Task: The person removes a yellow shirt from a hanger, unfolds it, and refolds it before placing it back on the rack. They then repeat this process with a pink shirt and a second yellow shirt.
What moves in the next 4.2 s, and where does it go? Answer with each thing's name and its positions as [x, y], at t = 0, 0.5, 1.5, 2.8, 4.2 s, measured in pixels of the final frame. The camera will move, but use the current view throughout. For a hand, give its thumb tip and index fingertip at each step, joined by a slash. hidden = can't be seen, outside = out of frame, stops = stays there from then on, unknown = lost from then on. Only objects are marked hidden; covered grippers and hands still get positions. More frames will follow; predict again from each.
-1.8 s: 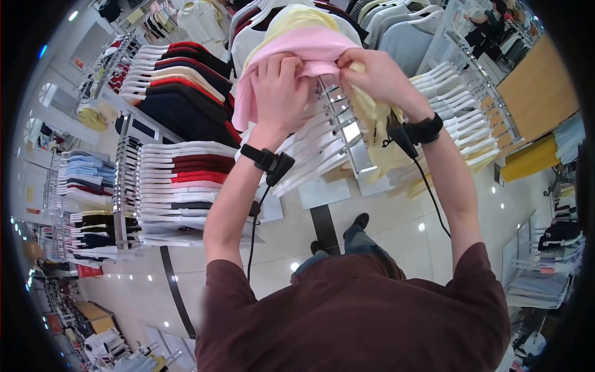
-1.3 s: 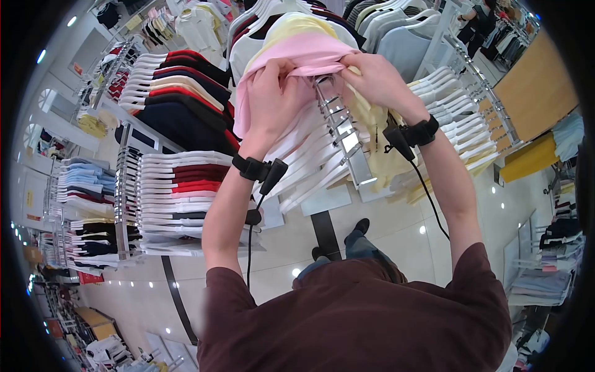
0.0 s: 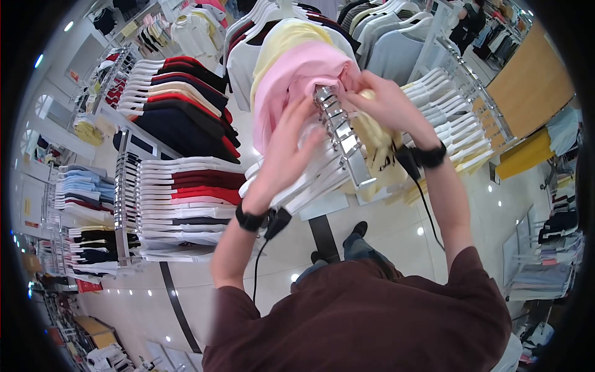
yellow shirt with black print: [377, 144] [400, 223] [312, 274] [345, 254] [300, 260]
pink shirt: [296, 74] [301, 100] stops
left hand: [325, 137]/[312, 99] [342, 234]/[335, 198] [300, 260]/[310, 251] [303, 272]/[310, 259] [231, 259]/[236, 233]
right hand: [351, 96]/[357, 90] [429, 182]/[417, 181] [338, 265]/[338, 240] [388, 245]/[373, 247] [400, 261]/[387, 265]

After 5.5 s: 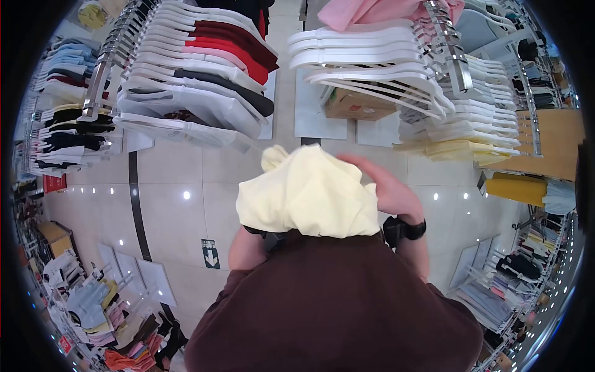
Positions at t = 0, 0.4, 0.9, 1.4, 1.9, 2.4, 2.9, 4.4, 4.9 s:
yellow shirt with black print: [311, 193] [317, 163] [384, 178] [368, 176] [361, 173] [343, 177] [357, 165] [396, 114] [394, 108]
white plastic hanger: [390, 78] [390, 78] [390, 78] [390, 78] [390, 78] [390, 78] [390, 78] [390, 78] [396, 105]
left hand: [289, 175]/[300, 150] [284, 162]/[272, 132] [367, 196]/[367, 184] [358, 178]/[357, 171] [328, 178]/[328, 178] [331, 167]/[336, 162] [316, 174]/[330, 171] [304, 73]/[322, 84] [305, 90]/[311, 90]
right hand: [353, 196]/[346, 158] [405, 164]/[392, 159] [405, 160]/[390, 157] [392, 160]/[382, 153] [388, 168]/[385, 162] [361, 174]/[365, 172] [393, 159]/[385, 153] [446, 122]/[427, 117] [445, 111]/[432, 108]

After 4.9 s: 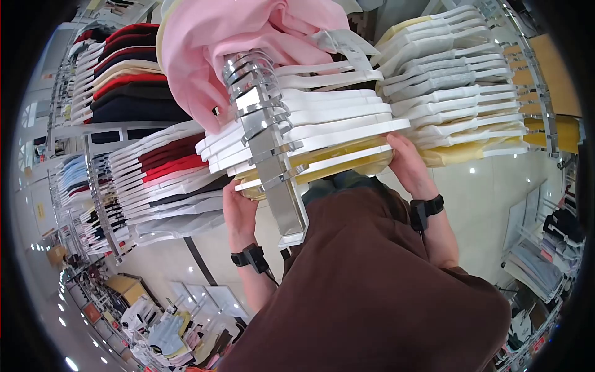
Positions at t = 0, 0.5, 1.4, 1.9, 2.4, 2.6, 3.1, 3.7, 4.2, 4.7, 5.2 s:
white plastic hanger: [314, 166] [308, 166] [312, 163] [315, 163] [313, 173] [314, 175] [309, 183] stops
left hand: [232, 184]/[243, 172] [225, 175]/[241, 163] [225, 174]/[238, 166] [234, 185]/[248, 174] [234, 182]/[244, 184] [232, 186]/[243, 183] [234, 194]/[236, 184] [248, 200]/[245, 190] [246, 207]/[244, 194] [252, 206]/[251, 194] [245, 204]/[251, 197]
right hand: [391, 134]/[376, 133] [414, 121]/[389, 116] [402, 117]/[392, 117] [409, 133]/[387, 127] [396, 133]/[382, 130] [391, 139]/[386, 136] [388, 150]/[378, 137] [381, 165]/[377, 148] [385, 160]/[383, 147] [378, 163]/[371, 150] [384, 155]/[377, 152]

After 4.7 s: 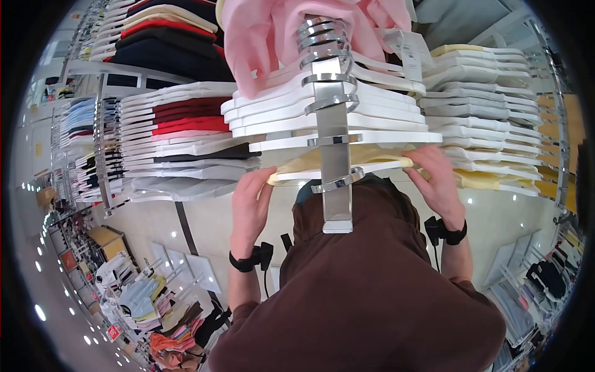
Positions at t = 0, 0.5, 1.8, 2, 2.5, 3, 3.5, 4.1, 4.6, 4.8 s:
yellow shirt with black print: [351, 158] [348, 159] [349, 157] [355, 159] [327, 163] [322, 176] [323, 191] [330, 187] [330, 190] [327, 191]
white plastic hanger: [340, 172] [339, 175] [337, 172] [337, 174] [336, 168] [338, 158] [337, 170] [345, 168] stops
left hand: [270, 183]/[272, 170] [262, 179]/[270, 173] [261, 168]/[267, 164] [259, 171]/[262, 163] [256, 176]/[255, 164] [258, 179]/[258, 167] [265, 191]/[264, 179] [273, 196]/[275, 186] [274, 202]/[280, 191] [272, 203]/[278, 192]
right hand: [409, 169]/[406, 155] [415, 163]/[407, 159] [413, 160]/[406, 154] [425, 156]/[418, 150] [411, 163]/[418, 147] [393, 175]/[402, 157] [388, 189]/[400, 175] [340, 192]/[343, 174] [346, 195]/[348, 173] [341, 199]/[341, 169]

